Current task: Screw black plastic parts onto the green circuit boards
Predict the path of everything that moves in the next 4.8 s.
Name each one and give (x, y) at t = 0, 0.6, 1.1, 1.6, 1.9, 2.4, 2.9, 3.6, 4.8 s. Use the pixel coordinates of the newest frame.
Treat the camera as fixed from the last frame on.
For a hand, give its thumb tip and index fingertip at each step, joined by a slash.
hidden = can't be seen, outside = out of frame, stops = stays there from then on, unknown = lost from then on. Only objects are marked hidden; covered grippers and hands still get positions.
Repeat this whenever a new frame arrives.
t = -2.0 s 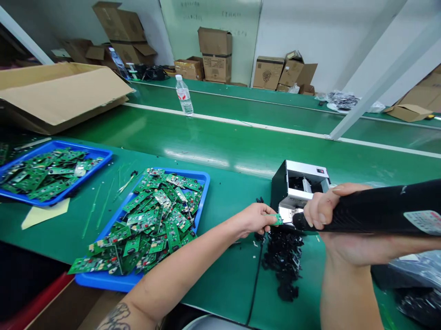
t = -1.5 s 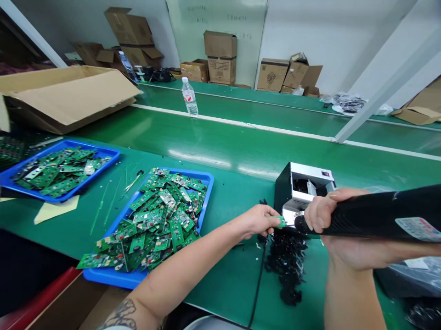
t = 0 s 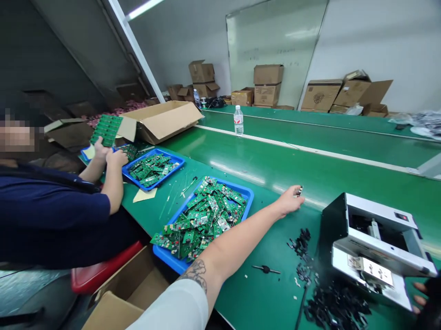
black electric screwdriver: hidden (415, 326) (421, 318) stops
small green circuit board: hidden hidden (245, 194) (287, 232) (296, 247) (289, 246) (294, 269) (295, 275) (300, 272)
small black plastic part: hidden hidden hidden hidden hidden hidden (303, 275) (305, 283) (310, 277)
left hand: (305, 202)/(301, 189) (237, 201)/(242, 197) (243, 195)/(244, 194) (294, 233)/(289, 234) (296, 242)/(294, 249) (294, 249)/(291, 248) (299, 268)/(294, 264) (304, 274)/(304, 276) (308, 270)/(304, 271)

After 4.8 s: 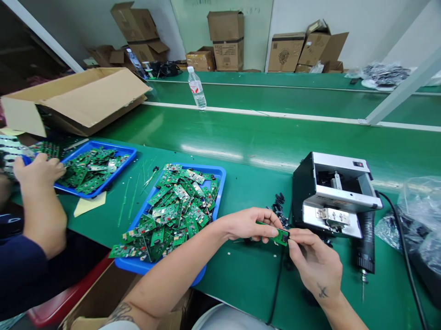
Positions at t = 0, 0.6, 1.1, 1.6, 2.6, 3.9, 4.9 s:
black electric screwdriver: (367, 241) (367, 241) (394, 233) outside hidden hidden hidden
small green circuit board: (277, 236) (284, 223) (297, 213) (296, 215) (300, 218) stops
small black plastic part: (285, 237) (290, 223) (304, 214) (304, 214) (305, 217) stops
left hand: (283, 234)/(281, 233) (290, 221)/(283, 221) (300, 211)/(295, 213) (303, 213)/(297, 214) (304, 216)/(298, 217) stops
right hand: (292, 243)/(291, 242) (382, 225)/(388, 223) (379, 225)/(370, 218) unknown

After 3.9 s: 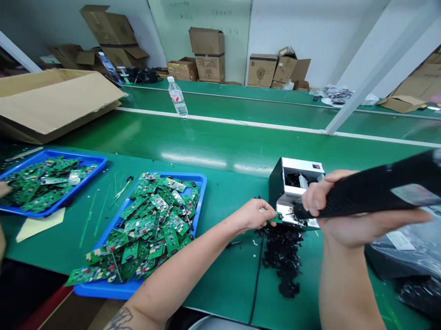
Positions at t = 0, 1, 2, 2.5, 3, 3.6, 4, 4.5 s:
black electric screwdriver: (372, 191) (376, 216) (364, 197) (351, 215) (320, 228) stops
small green circuit board: (275, 217) (275, 218) (275, 218) (256, 216) (253, 214) (260, 217) (267, 238) (275, 261)
left hand: (279, 214)/(275, 218) (280, 215)/(275, 218) (280, 217)/(274, 219) (257, 215)/(254, 211) (260, 208)/(256, 210) (266, 221)/(265, 222) (272, 236)/(272, 237) (287, 255)/(283, 259)
right hand: outside/(328, 182) outside/(345, 202) (398, 233)/(306, 193) (367, 201)/(343, 205) (321, 210)/(321, 214) (315, 261)/(317, 260) (297, 272)/(296, 269) (300, 277)/(290, 268)

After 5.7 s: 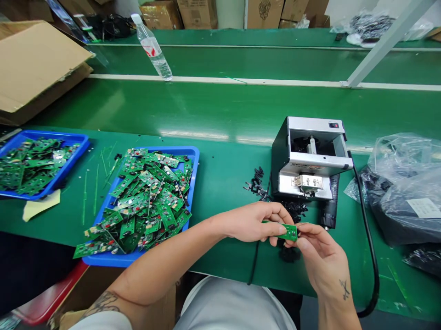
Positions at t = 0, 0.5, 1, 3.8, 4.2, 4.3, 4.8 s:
black electric screwdriver: (330, 201) (330, 201) (330, 201) (418, 175) (399, 144) (395, 140) (384, 133)
small green circuit board: (285, 231) (284, 234) (283, 231) (276, 187) stops
small black plastic part: (298, 233) (297, 236) (296, 233) (282, 187) stops
left hand: (289, 230)/(293, 231) (288, 233)/(292, 237) (287, 230)/(290, 232) (277, 186)/(279, 189) stops

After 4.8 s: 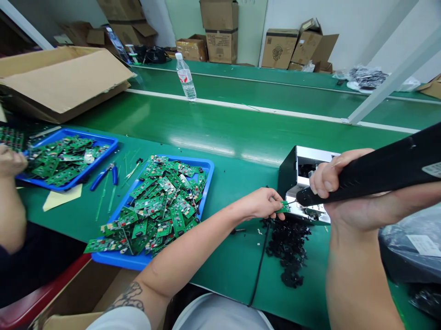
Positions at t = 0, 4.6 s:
black electric screwdriver: (372, 172) (334, 233)
small green circuit board: (283, 207) (259, 162)
left hand: (284, 206)/(285, 209) (229, 174)/(232, 175)
right hand: outside/(335, 181) (304, 228)/(302, 216)

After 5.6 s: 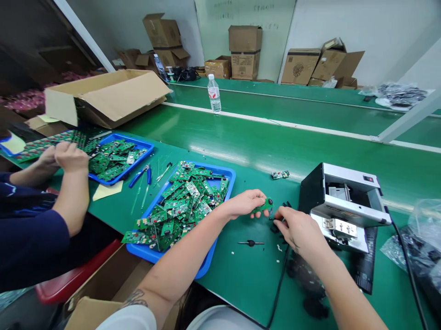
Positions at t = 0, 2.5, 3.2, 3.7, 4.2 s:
black electric screwdriver: (366, 258) hidden outside outside (421, 205)
small green circuit board: (263, 205) (304, 223) (305, 224) stops
small black plastic part: (272, 218) (311, 222) stops
left hand: (269, 201)/(266, 203) (305, 219)/(306, 220) (305, 220)/(306, 222) stops

